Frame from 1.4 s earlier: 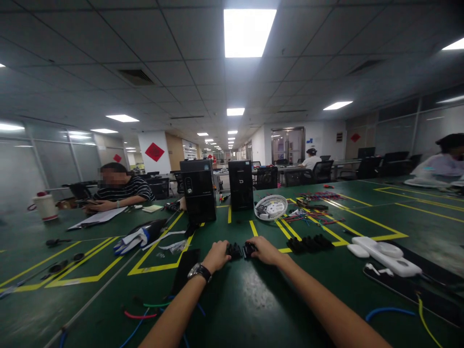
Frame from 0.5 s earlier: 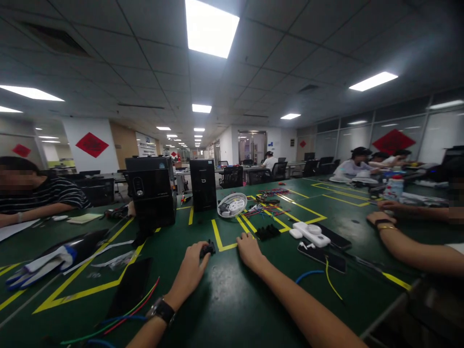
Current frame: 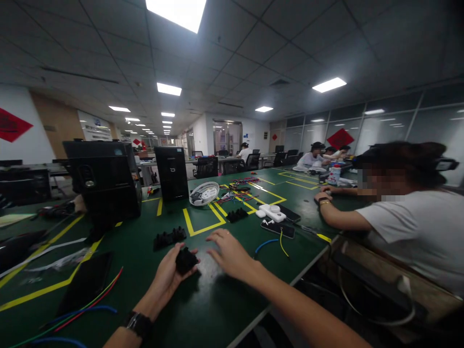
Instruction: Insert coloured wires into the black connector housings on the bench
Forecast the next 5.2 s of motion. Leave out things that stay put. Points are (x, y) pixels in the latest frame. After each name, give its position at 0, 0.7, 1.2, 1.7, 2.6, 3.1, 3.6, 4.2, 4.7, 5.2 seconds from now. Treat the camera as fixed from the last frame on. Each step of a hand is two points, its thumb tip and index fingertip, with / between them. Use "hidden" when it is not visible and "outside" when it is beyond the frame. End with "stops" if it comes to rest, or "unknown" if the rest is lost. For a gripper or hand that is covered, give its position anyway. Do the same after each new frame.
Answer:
black connector housing: (186, 260) (187, 257) (181, 255) (178, 252) (178, 254) (171, 254) (166, 257) (125, 239) (191, 230) (187, 227)
green and yellow wire: (281, 243) (238, 238) (200, 233) (187, 240) hidden hidden hidden (146, 267) (74, 311) (74, 311)
left hand: (183, 245)/(184, 245) (184, 242)/(188, 244) (174, 242)/(178, 243) (172, 242)/(174, 240) (175, 243)/(176, 240) (182, 242)/(179, 241) (158, 241)/(166, 242) (102, 235)/(112, 231) (169, 237)/(166, 235) (172, 244)/(169, 238)
right hand: (212, 250)/(210, 241) (287, 236)/(284, 233) (209, 236)/(204, 234) (193, 241)/(187, 239) (189, 246)/(183, 247) (184, 255)/(180, 257) (183, 252)/(182, 265) (165, 256)/(161, 260) (194, 237)/(188, 222) (199, 223)/(194, 213)

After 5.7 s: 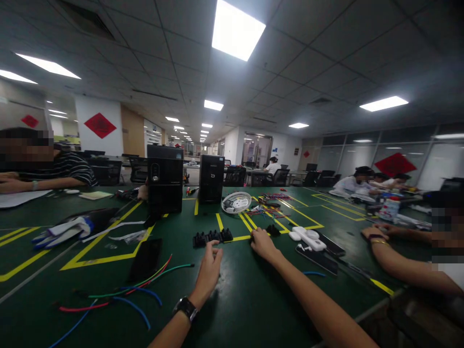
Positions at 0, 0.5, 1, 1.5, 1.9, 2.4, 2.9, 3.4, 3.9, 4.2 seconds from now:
black connector housing: (243, 244) (219, 259) (212, 256) (210, 253) (209, 252) (206, 249) (208, 247) (210, 242) (179, 235) (157, 232)
short blue wire: (314, 274) (314, 274) (291, 274) (223, 245) (217, 246) (216, 252) (212, 256) (209, 259) (205, 263) (189, 245)
left hand: (222, 248)/(219, 243) (214, 245)/(220, 247) (205, 244)/(213, 245) (203, 243)/(209, 242) (202, 242)/(207, 241) (215, 245)/(209, 240) (214, 246)/(210, 240) (196, 236)/(204, 235) (166, 231)/(170, 226) (137, 224)/(147, 221)
right hand: (254, 240)/(251, 237) (285, 266)/(274, 259) (294, 275)/(285, 269) (232, 249)/(230, 251) (221, 249)/(217, 254) (220, 253)/(216, 260) (215, 258)/(211, 265) (215, 250)/(213, 261) (216, 259)/(211, 269) (196, 250)/(189, 257)

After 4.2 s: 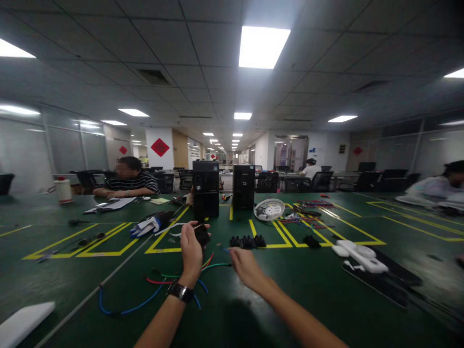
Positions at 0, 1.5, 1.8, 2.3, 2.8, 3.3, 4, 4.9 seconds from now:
black connector housing: (202, 235) (270, 244) stops
green and yellow wire: (208, 267) (208, 267) (208, 267) (178, 275) (173, 277) (175, 281) (343, 284) (340, 296)
short blue wire: (225, 249) (203, 286) (203, 286) (180, 284) (178, 286) (227, 291) (298, 298) (336, 297)
long blue wire: (127, 311) (127, 311) (127, 311) (131, 328) (197, 319) (171, 298) hidden (330, 271)
red wire: (170, 282) (170, 282) (170, 282) (171, 286) (170, 285) (174, 289) (304, 298) (326, 298)
blue wire: (196, 301) (196, 301) (196, 301) (181, 301) (164, 302) hidden hidden (343, 307)
left hand: (189, 227)/(195, 225) (138, 298)/(148, 281) (137, 307)/(152, 277) (122, 326)/(130, 328) (196, 333)/(207, 318) (147, 291)/(166, 277) (266, 291)/(277, 281) (317, 250)/(311, 240)
right hand: (232, 254)/(226, 259) (291, 236)/(290, 232) (204, 287)/(202, 263) (191, 286)/(189, 280) (188, 283)/(188, 285) (174, 312)/(179, 277) (314, 301)/(303, 294) (349, 283)/(339, 276)

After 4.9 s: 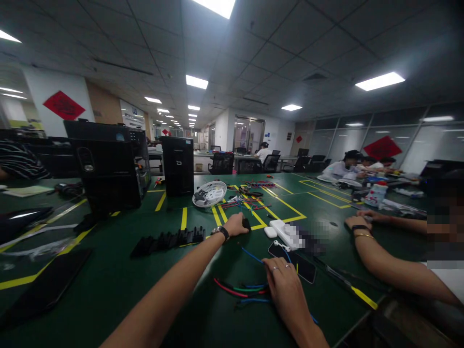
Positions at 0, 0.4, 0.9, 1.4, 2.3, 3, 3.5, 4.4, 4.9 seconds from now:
black connector housing: (246, 224) (170, 249) (64, 287) (61, 285) (58, 290) (54, 294) (35, 295) outside (132, 271)
long blue wire: (254, 257) (248, 244) (121, 263) (108, 269) (109, 279) (110, 283) (102, 296) (85, 290) outside
left hand: (249, 232)/(246, 221) (180, 261)/(177, 241) (74, 300)/(72, 272) (70, 282)/(70, 264) (61, 278)/(64, 269) (61, 279)/(66, 270) (56, 277)/(57, 270) outside (129, 246)/(138, 248)
right hand: (269, 268)/(261, 261) (256, 259)/(250, 247) (118, 274)/(110, 265) (107, 288)/(83, 283) (96, 305)/(74, 302) (93, 312)/(73, 309) (68, 333)/(51, 321) (38, 330)/(52, 330) (123, 298)/(123, 250)

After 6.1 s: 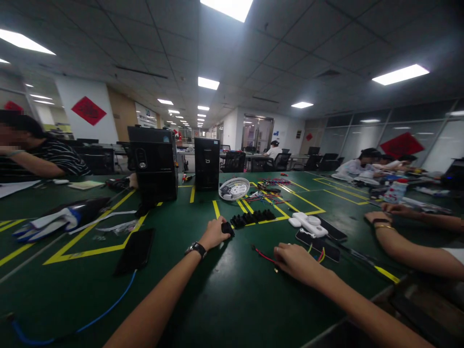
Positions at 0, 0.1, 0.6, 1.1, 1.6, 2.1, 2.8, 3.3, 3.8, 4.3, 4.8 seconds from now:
black connector housing: (228, 229) (223, 231) (193, 249) (176, 243) (180, 245) (182, 245) (174, 239) (170, 229) (144, 231) (167, 227) (182, 225)
red wire: (274, 261) (273, 260) (269, 234) (199, 240) (204, 252) (201, 252) (190, 261) (183, 253) (131, 291) (116, 293) (116, 293)
left hand: (231, 235)/(228, 224) (225, 241)/(222, 227) (203, 260)/(193, 241) (180, 247)/(171, 231) (174, 244)/(175, 235) (175, 244)/(176, 235) (178, 237)/(178, 228) (143, 223)/(160, 223) (121, 216)/(133, 213) (197, 209)/(196, 207) unknown
right hand: (280, 261)/(281, 262) (280, 259)/(279, 260) (281, 238)/(279, 236) (205, 241)/(200, 235) (203, 251)/(197, 245) (201, 254)/(195, 248) (193, 266)/(185, 265) (190, 264)/(187, 268) (134, 271)/(134, 255) (279, 245)/(277, 243) (273, 252)/(272, 250)

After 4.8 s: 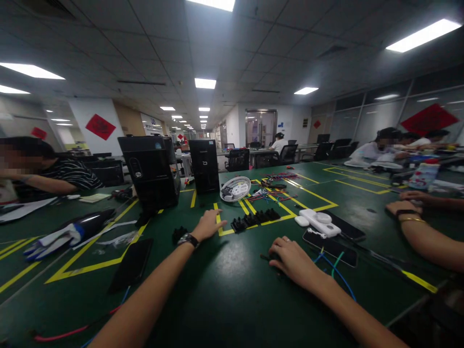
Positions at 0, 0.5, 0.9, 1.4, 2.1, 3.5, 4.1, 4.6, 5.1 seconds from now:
black connector housing: (250, 220) (250, 220) (250, 220) (250, 220) (250, 220) (250, 220) (250, 220) (250, 220) (233, 231)
black connector housing: (239, 225) (223, 225) (178, 253) (183, 251) (174, 255) outside (163, 265) (176, 249) (186, 236)
green and yellow wire: hidden hidden (231, 265) (235, 262) (236, 273) (156, 232) (102, 325) stops
right hand: (274, 258)/(273, 256) (269, 216)/(267, 216) (186, 252)/(184, 241) (193, 253)/(190, 248) (185, 276)/(175, 265) (137, 263)/(139, 268) (180, 269)/(172, 246) unknown

